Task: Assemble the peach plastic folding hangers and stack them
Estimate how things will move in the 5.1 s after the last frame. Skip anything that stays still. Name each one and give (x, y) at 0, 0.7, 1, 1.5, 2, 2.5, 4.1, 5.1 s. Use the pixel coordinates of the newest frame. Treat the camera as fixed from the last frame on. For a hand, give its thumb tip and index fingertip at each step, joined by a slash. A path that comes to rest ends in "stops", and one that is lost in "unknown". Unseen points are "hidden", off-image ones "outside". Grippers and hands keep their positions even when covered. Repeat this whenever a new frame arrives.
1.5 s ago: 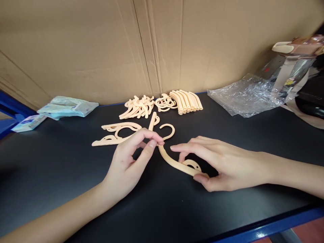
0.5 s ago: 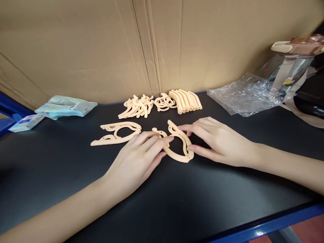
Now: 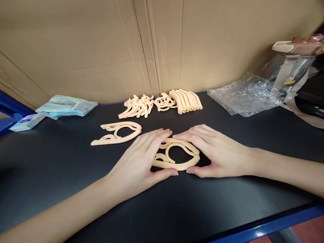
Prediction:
peach folding hanger: (175, 154) (131, 120) (120, 125) (121, 129) (121, 129) (120, 130) hidden (118, 128)
left hand: (177, 171)/(172, 135) (140, 133)/(131, 99) (122, 132)/(118, 104) (123, 133)/(121, 107) (124, 134)/(122, 107) (118, 139)/(117, 108) unknown
right hand: (188, 167)/(172, 141) (189, 148)/(180, 125) (189, 152)/(180, 139) stops

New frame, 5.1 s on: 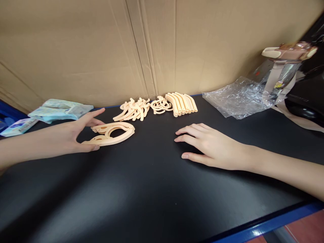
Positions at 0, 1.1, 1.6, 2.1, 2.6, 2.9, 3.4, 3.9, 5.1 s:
peach folding hanger: (113, 132) (115, 131) (114, 132) (114, 132) (113, 132) (112, 132) (106, 135) stops
left hand: (104, 142)/(102, 111) (125, 138)/(119, 109) (121, 140)/(114, 110) (118, 141)/(114, 109) (119, 141)/(114, 109) (119, 139)/(112, 107) (149, 137)/(145, 122) (154, 132)/(149, 121) (169, 157)/(163, 145)

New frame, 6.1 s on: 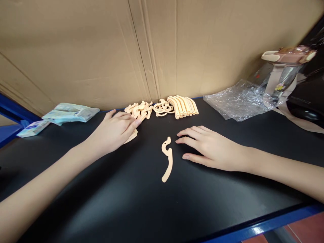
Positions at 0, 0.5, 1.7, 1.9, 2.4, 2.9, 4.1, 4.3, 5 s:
peach notched hanger end piece: (169, 157) (169, 157) (169, 157) (169, 157) (177, 156) (175, 156) (172, 157) (172, 157) (165, 159)
peach notched hanger end piece: hidden (133, 121) (170, 156) (169, 156) (176, 163) (177, 155) (175, 160) (175, 160) (169, 162)
peach hanger hook: hidden hidden hidden hidden hidden hidden hidden (159, 106) (174, 139)
left hand: (139, 122)/(139, 127) (140, 121)/(141, 118) (172, 186)/(168, 174) (168, 178)/(169, 170) (161, 152)/(175, 150) (161, 146)/(170, 142) (160, 148)/(170, 146) (160, 147)/(170, 146) (164, 148)/(162, 151)
right hand: (184, 157)/(178, 144) (183, 157)/(178, 145) (184, 157)/(175, 144) (183, 157)/(175, 145) (183, 157)/(174, 140) (183, 157)/(174, 141) (158, 109)/(160, 111) (160, 106)/(161, 111) (182, 142)/(186, 145)

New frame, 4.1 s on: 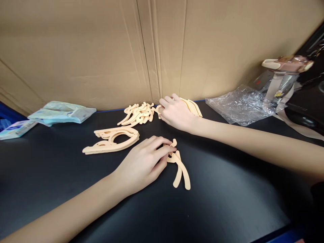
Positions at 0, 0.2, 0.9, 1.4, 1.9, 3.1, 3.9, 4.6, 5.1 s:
peach notched hanger end piece: (179, 164) (179, 164) (172, 166) (171, 167) (170, 167) (170, 167) (172, 177) (172, 181) (170, 181)
peach notched hanger end piece: (182, 167) (182, 167) (176, 169) (175, 168) (176, 168) (176, 168) (179, 176) (178, 180) (174, 176)
peach hanger hook: hidden (162, 108) (181, 144) (179, 156) (181, 171) stops
peach curved hanger arm: hidden hidden hidden hidden (196, 109) (209, 119) (202, 138) (183, 144) (180, 141)
peach curved hanger arm: hidden hidden hidden hidden (199, 108) (210, 114) (213, 149) (185, 140) (181, 138)
left hand: (167, 153)/(176, 151) (167, 153)/(176, 151) (171, 154)/(168, 157) (170, 154)/(179, 147) (170, 154)/(176, 150) (171, 154)/(176, 150) (171, 157)/(178, 154) (168, 149)/(173, 147) (161, 143)/(162, 145)
right hand: (162, 111)/(163, 113) (164, 108)/(164, 113) (191, 147)/(194, 150) (191, 159)/(191, 156) (202, 118)/(199, 115) (211, 119)/(218, 124) (199, 144)/(212, 146) (197, 148)/(189, 146) (192, 145)/(187, 140)

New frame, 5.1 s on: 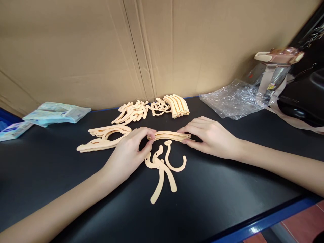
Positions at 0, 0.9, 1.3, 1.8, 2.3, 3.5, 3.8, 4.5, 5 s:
peach hanger hook: (172, 165) (172, 165) (172, 165) (172, 165) (175, 166) (179, 121) (173, 128) (170, 125) (165, 130)
peach curved hanger arm: (171, 137) (169, 133) (169, 133) (169, 134) (164, 135) (176, 156) (162, 168) (149, 177) (162, 153)
left hand: (153, 139)/(154, 141) (151, 137)/(152, 138) (151, 137)/(152, 138) (153, 137)/(155, 134) (147, 133)/(153, 132) (155, 141)/(157, 145) (154, 137)/(157, 138) (167, 156)/(161, 157) (162, 154)/(166, 163)
right hand: (183, 140)/(179, 135) (182, 135)/(182, 134) (183, 134)/(182, 134) (182, 136)/(183, 134) (184, 154)/(173, 156) (190, 126)/(189, 124) (188, 131)/(181, 134) (181, 137)/(182, 136) (182, 142)/(171, 141)

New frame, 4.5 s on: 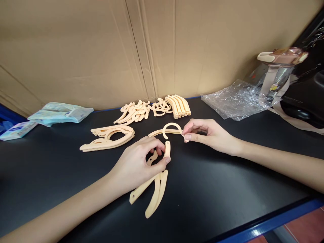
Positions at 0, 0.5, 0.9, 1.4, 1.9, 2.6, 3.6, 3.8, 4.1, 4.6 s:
peach hanger hook: (172, 126) (167, 131) (178, 118) (188, 127) (186, 130) (187, 132) (180, 120) (181, 120) (182, 120) (188, 129)
peach curved hanger arm: (151, 177) (164, 153) (153, 145) (166, 149) (171, 153) (173, 156) (169, 151) stops
left hand: (168, 156)/(163, 157) (164, 154)/(167, 163) (155, 145)/(156, 146) (170, 153)/(169, 155) (170, 155)/(173, 156) (171, 159)/(180, 152) (171, 154)/(173, 148) (171, 154)/(173, 149) (169, 153)/(172, 148) (170, 154)/(171, 155)
right hand: (183, 137)/(184, 136) (183, 142)/(173, 141) (184, 144)/(177, 138) (184, 151)/(179, 139) (185, 156)/(181, 146) (181, 160)/(175, 148) (182, 145)/(177, 127) (186, 139)/(181, 138) (186, 129)/(181, 125) (186, 142)/(179, 124)

